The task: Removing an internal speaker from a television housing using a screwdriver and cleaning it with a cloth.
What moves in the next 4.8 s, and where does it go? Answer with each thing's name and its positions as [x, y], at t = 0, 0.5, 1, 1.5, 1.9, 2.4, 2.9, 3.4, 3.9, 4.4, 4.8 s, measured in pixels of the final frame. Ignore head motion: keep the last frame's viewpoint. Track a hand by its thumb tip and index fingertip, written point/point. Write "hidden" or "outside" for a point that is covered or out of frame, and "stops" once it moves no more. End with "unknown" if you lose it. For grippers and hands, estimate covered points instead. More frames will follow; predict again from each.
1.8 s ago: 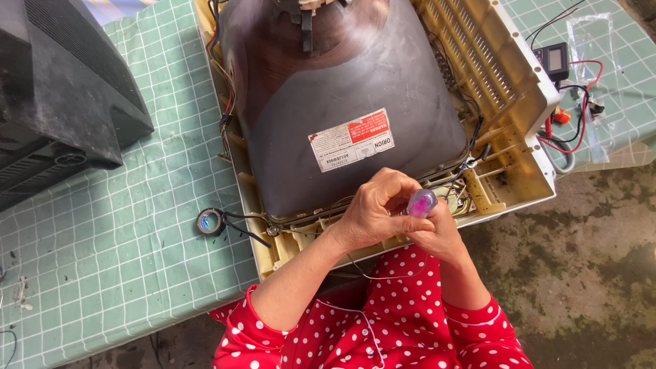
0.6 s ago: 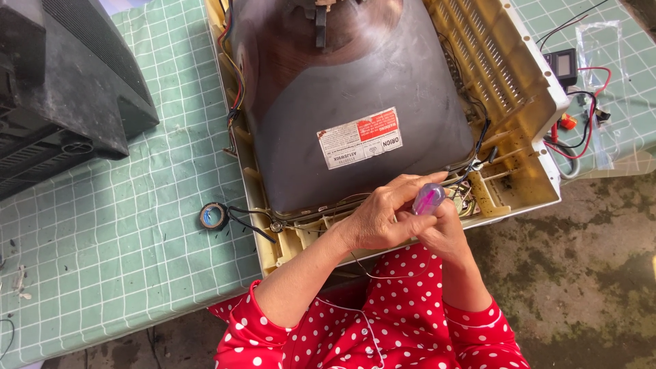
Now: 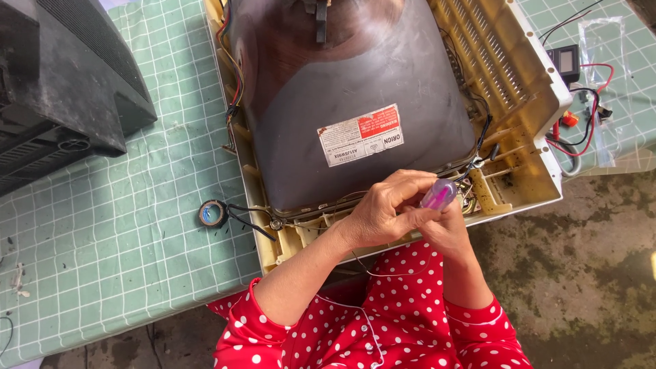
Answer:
screwdriver with clear purple handle: [438, 197] [437, 201] [431, 198] [430, 199] [431, 198] [426, 192] [425, 191] [431, 192] [429, 194] [432, 190] [437, 193]
right hand: [405, 212]/[406, 199] [403, 218]/[404, 195] [402, 213]/[403, 200] [393, 213]/[395, 198] [398, 216]/[408, 220] [397, 211]/[401, 212] [397, 211]/[403, 216] [399, 209]/[402, 213] [398, 213]/[402, 212] [405, 207]/[402, 195] [407, 208]/[408, 192]

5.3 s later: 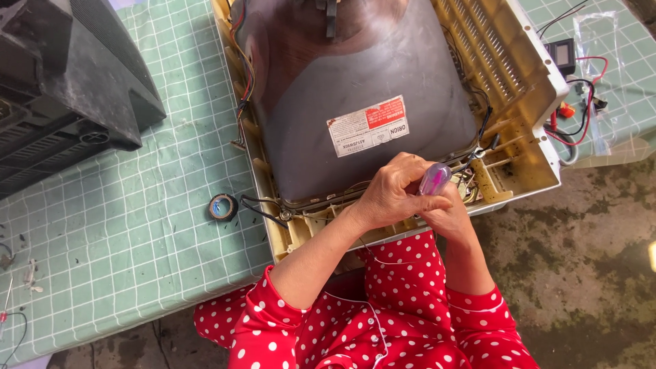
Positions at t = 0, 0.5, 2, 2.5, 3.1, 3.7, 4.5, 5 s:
left hand: [447, 206]/[442, 175] [446, 206]/[438, 176] [450, 195]/[450, 159] [448, 188]/[449, 156] [453, 189]/[454, 155] [452, 190]/[452, 152] [455, 197]/[450, 157] [452, 190]/[444, 157]
right hand: [405, 197]/[405, 187] [406, 204]/[411, 203] [402, 206]/[410, 203] [407, 202]/[417, 203] [417, 207]/[419, 202] [420, 203]/[421, 200] [428, 206]/[429, 191] [426, 205]/[420, 181]

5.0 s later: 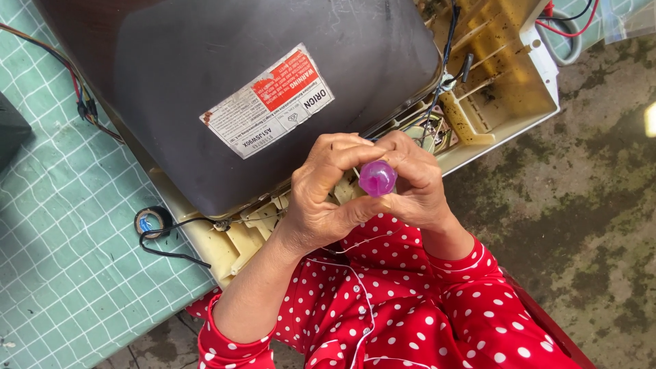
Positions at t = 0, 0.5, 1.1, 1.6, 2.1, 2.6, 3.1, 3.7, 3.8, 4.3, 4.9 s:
screwdriver with clear purple handle: [377, 178] [362, 176] [360, 174] [363, 168] [369, 164] [364, 162] [363, 157] [365, 151] [361, 152] [353, 155] [352, 156]
left hand: [395, 206]/[381, 152] [390, 204]/[376, 147] [391, 200]/[373, 145] [388, 197]/[368, 140] [386, 189]/[368, 133] [376, 182]/[362, 127] [371, 178]/[357, 121] [375, 172]/[356, 122] [374, 173]/[354, 123] [376, 175]/[350, 122] [375, 177]/[350, 118]
right hand: [373, 207]/[364, 166] [369, 205]/[366, 161] [366, 200]/[364, 159] [367, 196]/[366, 155] [366, 193]/[371, 147] [362, 190]/[370, 144] [372, 181]/[373, 139] [363, 179]/[365, 130] [367, 178]/[363, 127] [357, 184]/[361, 129] [349, 188]/[356, 143]

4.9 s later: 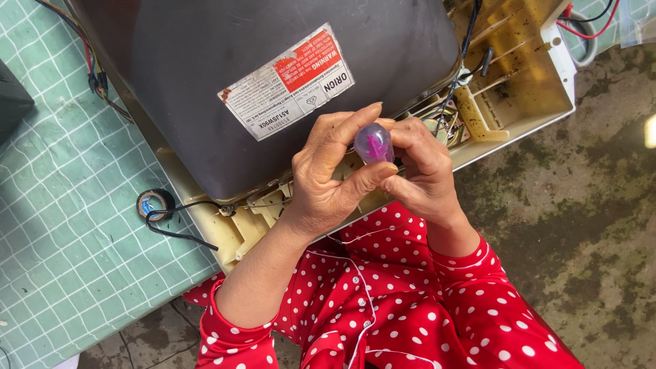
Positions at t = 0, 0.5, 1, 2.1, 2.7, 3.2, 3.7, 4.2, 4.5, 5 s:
screwdriver with clear purple handle: [374, 147] [372, 147] [372, 144] [367, 144] [372, 144] [373, 144] [383, 142] [432, 141] [482, 126] outside
left hand: [398, 169]/[378, 106] [396, 170]/[377, 109] [393, 165]/[375, 104] [394, 168]/[370, 105] [397, 168]/[374, 105] [397, 169]/[373, 106] [398, 171]/[373, 107] [388, 159]/[387, 109] [391, 160]/[397, 118] [404, 176]/[404, 135]
right hand: [367, 180]/[376, 135] [367, 181]/[370, 138] [371, 173]/[379, 128] [373, 171]/[379, 119] [366, 184]/[372, 137] [369, 174]/[375, 137] [369, 173]/[374, 134] [413, 167]/[427, 120] [470, 151]/[496, 106] outside

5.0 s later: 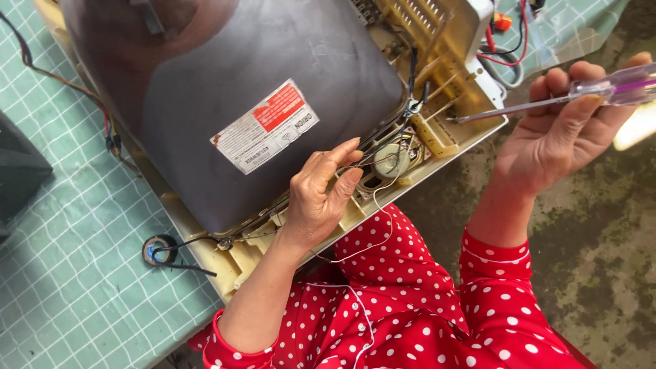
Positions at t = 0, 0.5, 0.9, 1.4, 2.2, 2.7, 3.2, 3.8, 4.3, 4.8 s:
screwdriver with clear purple handle: [589, 94] [551, 86] [516, 103] [531, 120] [567, 108] [506, 136] [557, 146] [407, 205] [477, 115] [538, 180]
left hand: [362, 173]/[356, 141] [359, 174]/[354, 145] [360, 173]/[356, 146] [361, 172]/[360, 148] [362, 176]/[362, 153] [373, 189]/[369, 158] [369, 186]/[372, 176] [375, 192]/[379, 197] [371, 187]/[377, 183] [357, 187]/[358, 181]
right hand: [571, 96]/[626, 64] [513, 86]/[558, 66] [480, 101]/[503, 86] [496, 118]/[528, 93] [535, 100]/[611, 89] [493, 146]/[512, 119] [543, 134]/[577, 112] [378, 197]/[382, 191] [460, 116]/[469, 110] [495, 164]/[511, 145]

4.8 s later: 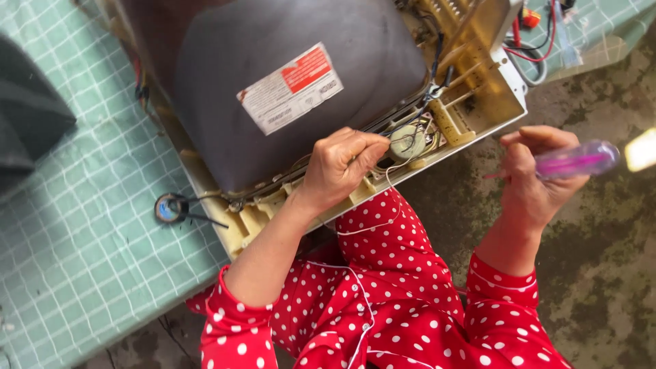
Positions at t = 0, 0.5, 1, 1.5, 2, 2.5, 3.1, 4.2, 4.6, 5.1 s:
screwdriver with clear purple handle: [558, 165] [518, 195] [521, 191] [636, 182] [609, 78] [548, 48] [530, 63] [523, 61] stops
left hand: [384, 151]/[385, 146] [345, 225]/[348, 221] [277, 235]/[273, 233] [275, 219]/[272, 215] [275, 217]/[273, 214] [274, 216]/[273, 212] [274, 215]/[273, 211] [276, 215]/[275, 209] [282, 219]/[279, 211] [282, 219]/[279, 209]
right hand: [517, 147]/[535, 130] [485, 188]/[494, 172] [488, 179]/[501, 166] [626, 161]/[623, 141] [630, 55]/[620, 61] [567, 37]/[557, 25] [565, 78]/[566, 65] [534, 80]/[551, 63] [395, 153]/[391, 130] [385, 146]/[393, 133]

